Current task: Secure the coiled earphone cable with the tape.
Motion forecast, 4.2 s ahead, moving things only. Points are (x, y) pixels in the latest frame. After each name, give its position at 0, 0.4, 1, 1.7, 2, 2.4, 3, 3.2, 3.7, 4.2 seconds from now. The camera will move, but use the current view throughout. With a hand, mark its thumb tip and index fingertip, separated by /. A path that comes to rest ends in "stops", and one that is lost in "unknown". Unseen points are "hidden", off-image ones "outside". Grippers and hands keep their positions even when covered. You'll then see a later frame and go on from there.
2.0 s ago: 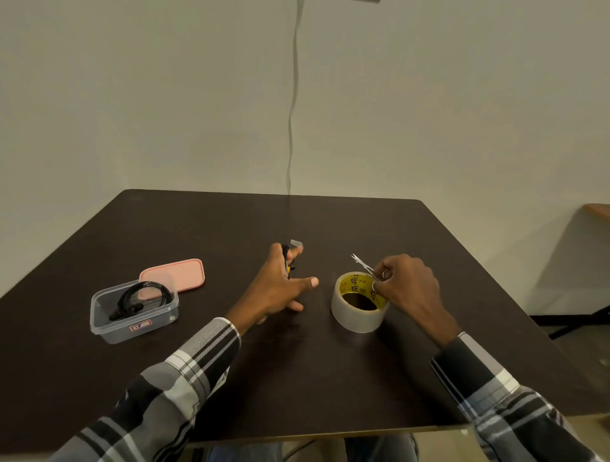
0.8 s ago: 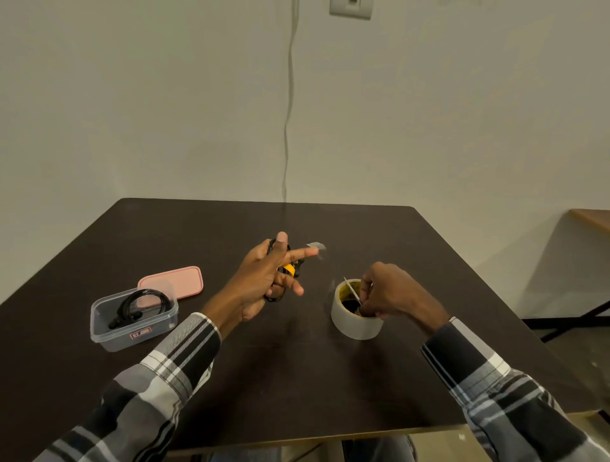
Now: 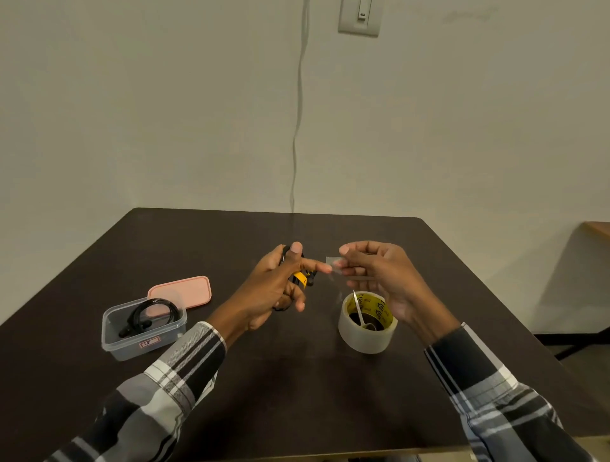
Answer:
piece of transparent tape: (334, 264) (337, 268) (314, 249) (302, 239) (306, 238) (308, 214) (304, 220) (311, 220) (318, 224) (323, 207)
coiled black earphones with yellow strap: (296, 278) (296, 281) (286, 277) (293, 280) (292, 279) (292, 274) (298, 269) (302, 268) (303, 268) (300, 264)
left hand: (302, 242)/(306, 260) (305, 247)/(304, 264) (279, 235)/(276, 261) (289, 235)/(286, 262) (285, 235)/(282, 264) (287, 230)/(282, 260) (289, 224)/(291, 258) (296, 236)/(306, 252) (295, 242)/(297, 249) (292, 235)/(289, 251)
right hand: (341, 251)/(339, 253) (337, 265)/(344, 247) (327, 252)/(330, 230) (305, 256)/(317, 231) (314, 250)/(322, 225) (309, 246)/(333, 205) (300, 246)/(332, 193) (305, 245)/(340, 191) (309, 249)/(343, 197) (330, 220)/(347, 188)

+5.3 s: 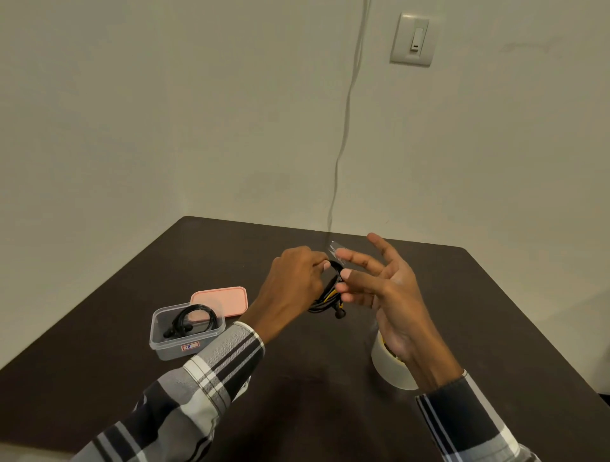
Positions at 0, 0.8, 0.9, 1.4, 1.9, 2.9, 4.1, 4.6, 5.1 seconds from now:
left hand: (324, 255)/(319, 271) (325, 261)/(318, 278) (325, 261)/(317, 281) (323, 258)/(317, 274) (322, 254)/(319, 271) (325, 260)/(338, 261) (330, 254)/(338, 270) (339, 262)/(336, 242) (329, 264)/(335, 244)
right hand: (341, 275)/(369, 232) (346, 264)/(372, 232) (346, 265)/(371, 232) (338, 270)/(368, 235) (338, 259)/(372, 233) (334, 255)/(374, 232) (332, 268)/(338, 235) (341, 264)/(337, 248) (344, 265)/(336, 258)

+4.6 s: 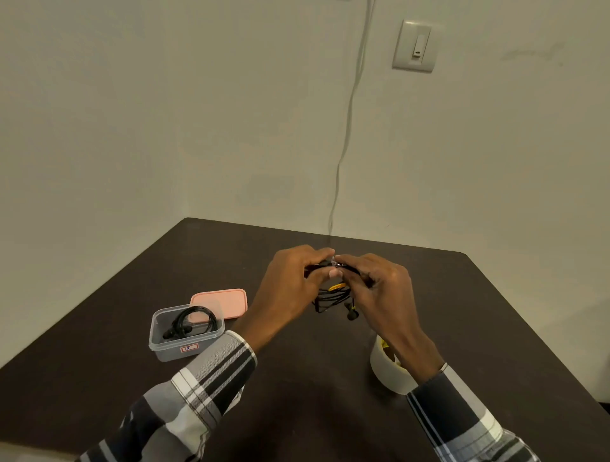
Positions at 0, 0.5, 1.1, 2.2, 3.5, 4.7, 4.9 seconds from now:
piece of transparent tape: (334, 261) hidden hidden hidden (339, 272) (273, 276) (240, 274)
coiled black earphones with yellow strap: (335, 288) (334, 290) (329, 292) (330, 295) (337, 295) (280, 301) (247, 297)
left hand: (338, 266)/(336, 246) (329, 268)/(335, 248) (334, 258)/(333, 282) (334, 261)/(320, 285) (337, 267)/(327, 284) (261, 292)/(264, 285) (226, 289)/(230, 283)
right hand: (340, 268)/(337, 252) (343, 269)/(335, 262) (344, 271)/(335, 267) (338, 276)/(337, 273) (344, 256)/(338, 276) (293, 287)/(297, 281) (261, 285)/(266, 278)

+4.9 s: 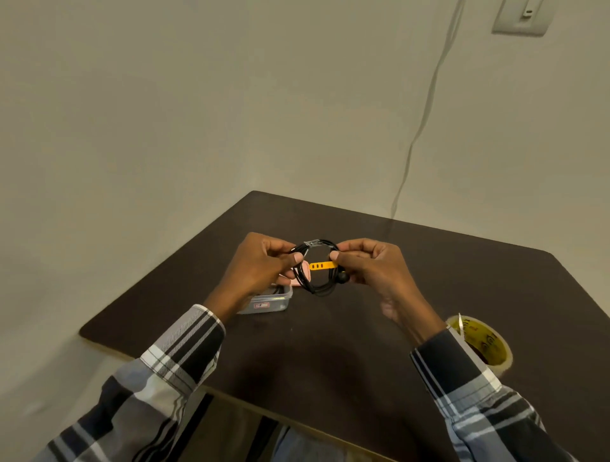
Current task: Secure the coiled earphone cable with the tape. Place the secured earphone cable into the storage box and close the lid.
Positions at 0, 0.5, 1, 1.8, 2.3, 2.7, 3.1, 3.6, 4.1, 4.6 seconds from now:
piece of transparent tape: (313, 243) (257, 250) hidden hidden hidden hidden hidden hidden hidden hidden
coiled black earphones with yellow strap: (317, 266) (265, 271) (267, 285) (275, 287) (280, 289) (282, 293) (282, 293) (282, 293) (282, 293) hidden
pink plastic lid: (296, 273) (296, 273) (296, 273) (296, 273) (296, 273) (296, 273) (284, 272) (282, 240) (281, 276) (281, 284)
left hand: (299, 256)/(302, 251) (245, 260)/(246, 257) (246, 264)/(247, 271) (267, 285)/(255, 288) (272, 289)/(265, 272) (265, 276)/(268, 270) (255, 266)/(258, 268) (245, 227)/(251, 229) (248, 268)/(245, 259) (248, 281)/(247, 272)
right hand: (333, 256)/(337, 250) (275, 259)/(280, 256) (277, 270)/(278, 268) (288, 278)/(288, 275) (282, 297)/(291, 278) (288, 280)/(299, 275) (309, 271)/(312, 272) (311, 238)/(306, 247) (312, 277)/(310, 270) (311, 280)/(311, 274)

